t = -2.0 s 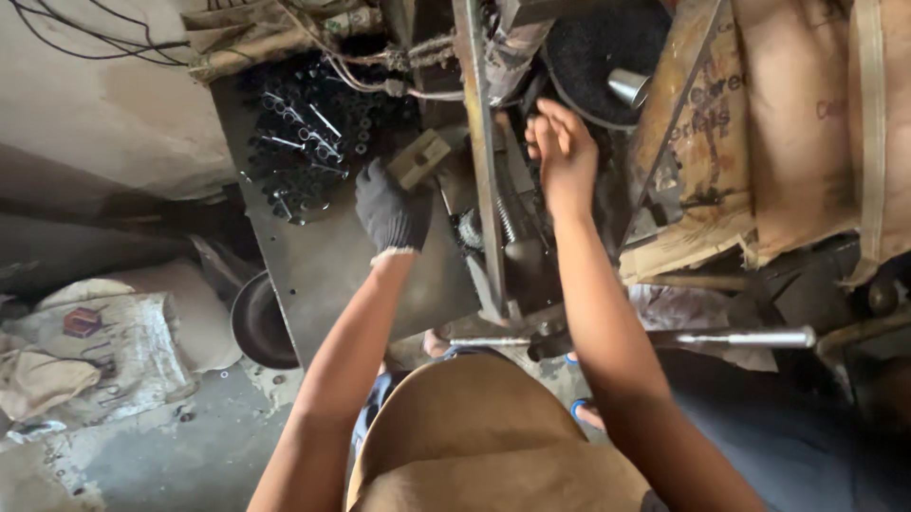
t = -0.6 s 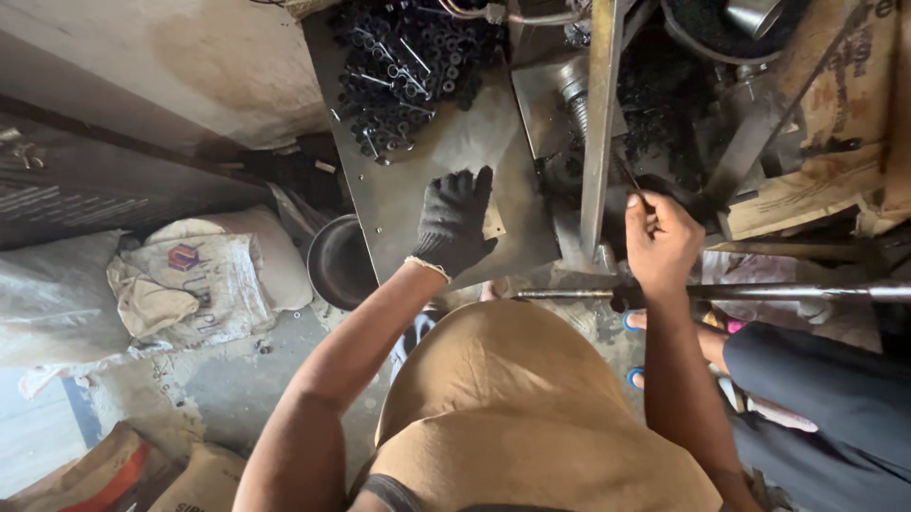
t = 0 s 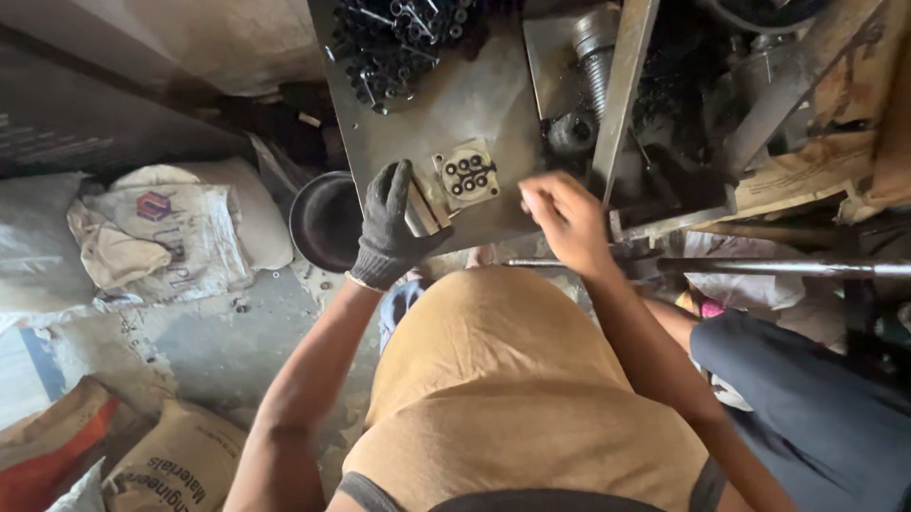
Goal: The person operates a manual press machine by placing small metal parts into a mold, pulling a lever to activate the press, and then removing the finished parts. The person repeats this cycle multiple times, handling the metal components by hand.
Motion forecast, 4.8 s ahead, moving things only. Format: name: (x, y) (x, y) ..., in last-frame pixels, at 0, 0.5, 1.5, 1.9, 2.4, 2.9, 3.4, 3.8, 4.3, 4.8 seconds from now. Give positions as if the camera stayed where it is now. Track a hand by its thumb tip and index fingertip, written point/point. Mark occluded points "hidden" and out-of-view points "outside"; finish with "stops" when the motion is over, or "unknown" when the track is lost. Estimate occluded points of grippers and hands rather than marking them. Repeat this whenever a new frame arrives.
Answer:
metal mold half with plates: (423, 203) (412, 203) (416, 209) (417, 199) (443, 200) (532, 48) (556, 14) (553, 17) (568, 10) outside
metal mold half with cavities: (467, 174) (467, 174) (464, 186) (454, 197) (460, 206) (549, 54) (570, 9) (567, 9) (596, 2) hidden
screwdriver: (651, 168) (651, 168) (651, 168) (651, 168) (651, 168) (656, 172) (647, 169) (647, 165) (644, 161) (565, 176)
left hand: (449, 231)/(403, 158) (436, 248)/(368, 175) (438, 245)/(388, 183) (431, 238)/(398, 168) (465, 218)/(431, 183) (545, 72)/(509, 45) (535, 16)/outside (558, 21)/(541, 20) (542, 74)/(531, 40) (420, 227)/(419, 206)
right hand: (530, 196)/(529, 186) (484, 165)/(491, 164) (504, 192)/(455, 154) (460, 231)/(430, 174) (554, 231)/(557, 188) (649, 177)/(659, 159) (642, 174)/(651, 159) (647, 169)/(654, 165) (661, 160)/(663, 158) (764, 270)/(772, 254)

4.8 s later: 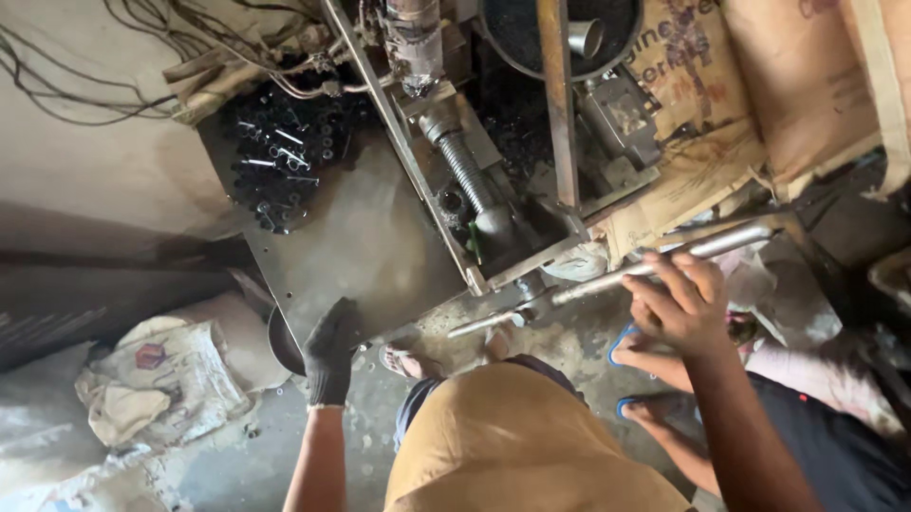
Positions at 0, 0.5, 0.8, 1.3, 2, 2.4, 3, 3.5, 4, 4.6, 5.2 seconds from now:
long steel screw handle bar: (605, 282) (539, 302) (596, 271) (605, 298) (574, 294) (535, 282) (529, 284) (531, 294) stops
small press control lever: hidden hidden hidden hidden (649, 115) (649, 115) (639, 106) (640, 97) (647, 93) (642, 88) (644, 86)
left hand: (351, 320)/(349, 300) (359, 330)/(359, 312) (446, 351)/(449, 320) (474, 359)/(463, 351) (442, 373)/(431, 374) (458, 334)/(454, 336) (455, 348)/(452, 346) (472, 344)/(455, 349) (474, 339)/(460, 346) stops
right hand: (649, 288)/(644, 273) (498, 345)/(486, 339) (705, 222)/(707, 238) (771, 205)/(774, 194) (715, 174)/(709, 180) (696, 166)/(696, 164) (614, 96)/(613, 82) (614, 84)/(614, 79) (620, 84)/(618, 79) (620, 79)/(618, 72) (623, 76)/(620, 69)

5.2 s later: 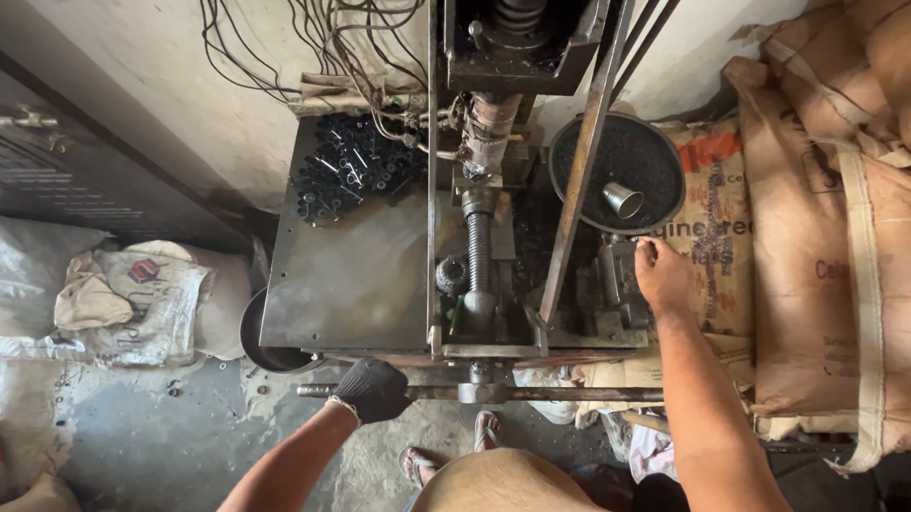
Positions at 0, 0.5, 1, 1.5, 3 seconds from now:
long steel screw handle bar: (484, 393) (484, 392) (485, 395) (490, 394) (496, 377)
small press control lever: (648, 253) (647, 252) (650, 263) (654, 255) (665, 312)
left hand: (411, 399)/(390, 398) (415, 398)/(392, 398) (412, 402)/(395, 398) (412, 397)/(395, 398) (373, 381)/(359, 374)
right hand: (642, 242)/(643, 237) (643, 242)/(645, 237) (647, 250)/(648, 243) (663, 242)/(658, 233) (684, 307)/(681, 294)

